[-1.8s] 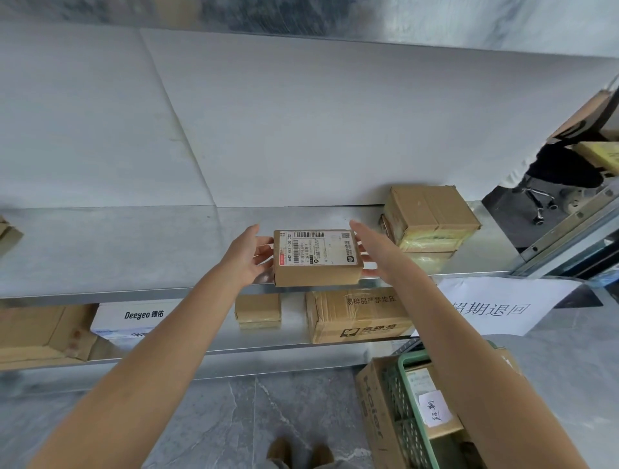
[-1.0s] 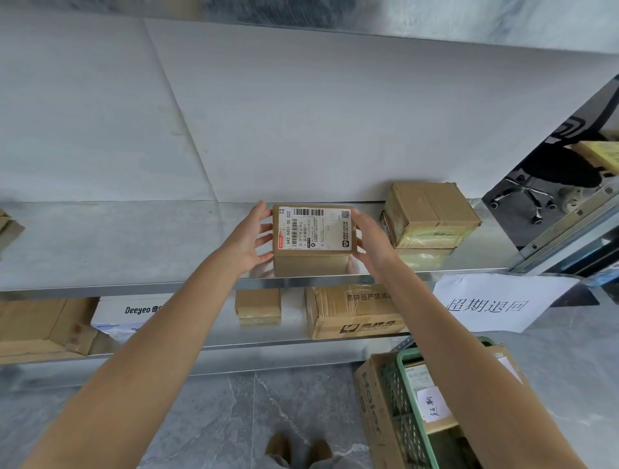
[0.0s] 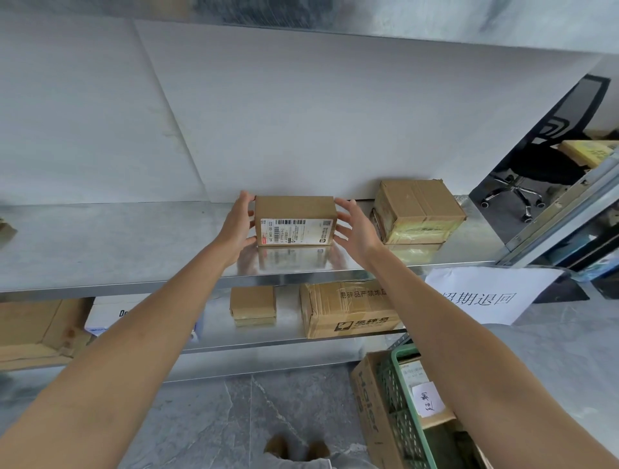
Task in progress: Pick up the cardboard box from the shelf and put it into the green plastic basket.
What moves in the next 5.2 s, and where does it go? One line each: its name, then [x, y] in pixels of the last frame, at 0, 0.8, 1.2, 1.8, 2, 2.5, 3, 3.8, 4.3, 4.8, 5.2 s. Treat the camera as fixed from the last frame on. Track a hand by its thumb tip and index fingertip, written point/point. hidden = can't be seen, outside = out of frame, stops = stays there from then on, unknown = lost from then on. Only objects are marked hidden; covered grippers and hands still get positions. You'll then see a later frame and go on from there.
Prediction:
taped brown box with handwritten note: [419, 211] [419, 211] [419, 211] [419, 211] [420, 212] [420, 218] [422, 221] [422, 213] [427, 230] [424, 231] [439, 209]
left hand: [246, 189]/[260, 196] [365, 182]/[362, 170] [402, 196]/[394, 184] [403, 195]/[383, 198] [404, 193]/[390, 198] [384, 186]/[398, 202] [381, 188]/[397, 208] [390, 169]/[395, 199] [376, 189]/[396, 224] [383, 185]/[389, 209] [376, 178]/[403, 186]
right hand: [345, 202]/[330, 200] [398, 193]/[407, 178] [444, 197]/[453, 185] [472, 192]/[462, 197] [470, 189]/[456, 196] [462, 195]/[448, 201] [474, 194]/[465, 205] [472, 183]/[453, 198] [471, 198]/[472, 219] [465, 197]/[447, 208] [485, 197]/[467, 190]

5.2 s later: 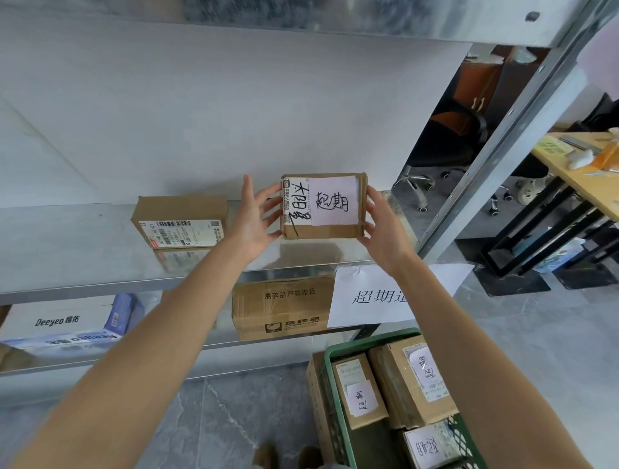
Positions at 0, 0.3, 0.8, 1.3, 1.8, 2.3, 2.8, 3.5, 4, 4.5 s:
taped brown box with handwritten note: [324, 206] [330, 220] [370, 310] [414, 443] [394, 454] [377, 407] [367, 382] [365, 393] stops
left hand: [250, 175]/[287, 183] [261, 193]/[294, 194] [320, 260]/[348, 273] [396, 372]/[411, 390] [394, 415]/[394, 419] [374, 368]/[380, 382] [366, 342]/[368, 354] [406, 366]/[415, 348] [505, 330]/[522, 311] [449, 276]/[458, 246]
right hand: [368, 193]/[357, 186] [383, 212]/[371, 200] [447, 343]/[428, 315] outside outside [409, 449]/[398, 434] [394, 420]/[384, 408] [437, 386]/[449, 383] [530, 365]/[566, 360] [508, 317]/[528, 286]

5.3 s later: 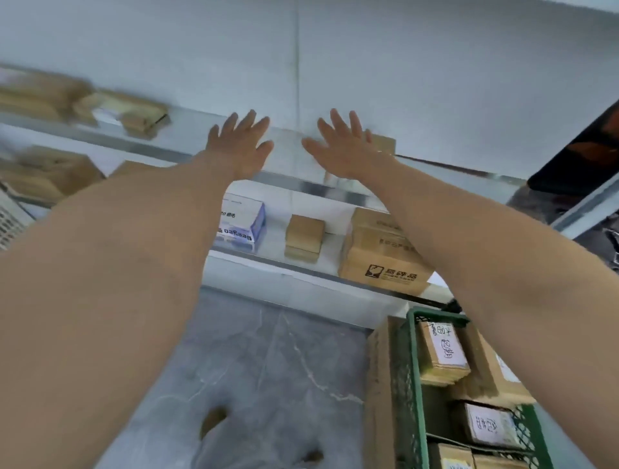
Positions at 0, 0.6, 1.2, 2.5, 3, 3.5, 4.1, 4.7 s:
left hand: [268, 139]/[265, 114] [26, 133]/[29, 110] outside outside outside [12, 164]/[12, 156] [24, 160]/[25, 167] [9, 152]/[25, 166]
right hand: [305, 140]/[320, 119] [73, 127]/[97, 109] outside/[2, 80] outside outside/[5, 143] [36, 170]/[53, 163] [66, 172]/[90, 174] [65, 175]/[78, 179]

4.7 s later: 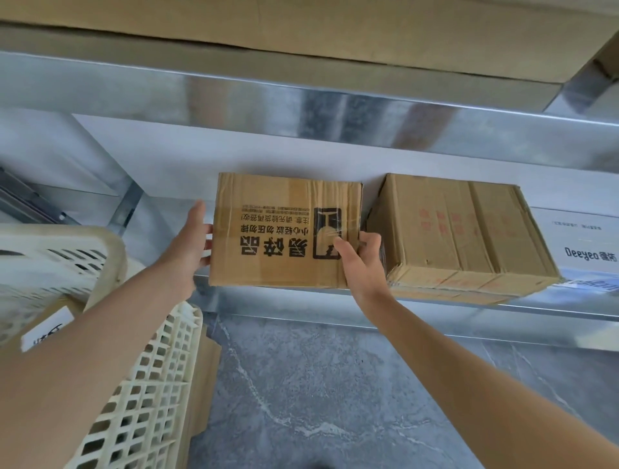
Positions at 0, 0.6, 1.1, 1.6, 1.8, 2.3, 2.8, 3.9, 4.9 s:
brown box with black fragile symbol: [286, 231] [281, 256] [279, 263] [275, 261] [274, 253] [277, 259] [260, 229] [223, 231] [223, 231]
brown box with red printing: [460, 235] [460, 235] [460, 235] [460, 235] [460, 235] [460, 235] [460, 235] [460, 235] [490, 245]
left hand: [198, 200]/[224, 224] [184, 227]/[214, 249] [175, 219]/[230, 254] [200, 221]/[225, 246] [203, 225]/[230, 239] [204, 234]/[233, 249] [188, 198]/[223, 226] [429, 207]/[409, 179] [405, 201]/[422, 228]
right hand: [334, 236]/[346, 236] [368, 218]/[347, 229] [367, 212]/[344, 235] [356, 218]/[333, 234] [353, 243]/[342, 249] [343, 280]/[329, 247] [317, 247]/[311, 223] [504, 227]/[521, 201] [586, 226]/[544, 227]

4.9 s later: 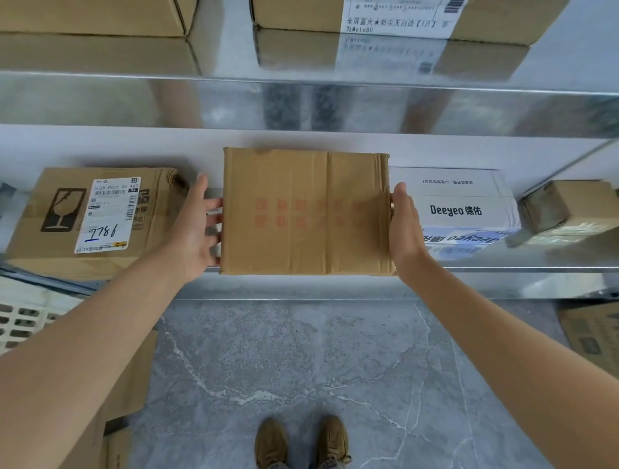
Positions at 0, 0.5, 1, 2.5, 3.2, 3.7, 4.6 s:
brown box with red printing: [307, 212] [298, 230] [299, 245] [288, 218] [294, 218] stops
left hand: [207, 174]/[239, 200] [201, 210]/[229, 226] [207, 189]/[247, 232] [222, 201]/[236, 207] [359, 153]/[347, 183] [441, 167]/[422, 160] [419, 193]/[388, 186]
right hand: [400, 183]/[379, 188] [399, 197]/[371, 222] [380, 181]/[346, 215] [367, 177]/[334, 198] [417, 159]/[430, 151] [499, 182]/[511, 161] [513, 195]/[528, 181]

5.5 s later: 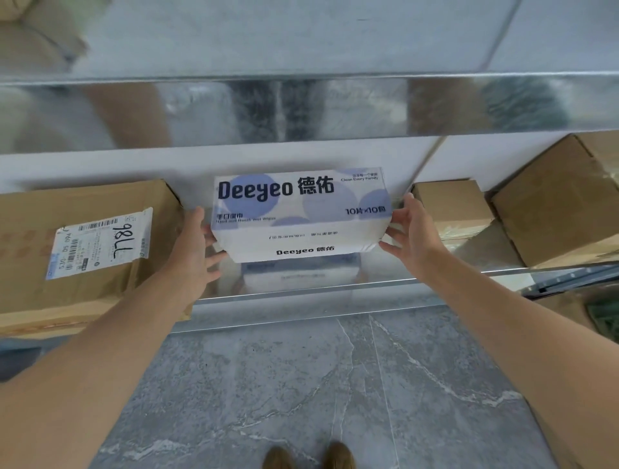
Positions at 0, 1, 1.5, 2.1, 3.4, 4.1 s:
white and blue Deeyeo box: [301, 215] [304, 254] [305, 255] [376, 277] outside outside
left hand: [206, 210]/[229, 227] [214, 239]/[239, 267] [228, 240]/[246, 249] [222, 235]/[269, 237] outside outside
right hand: [397, 200]/[388, 220] [401, 218]/[372, 245] [378, 214]/[364, 232] [539, 272]/[471, 264] unknown

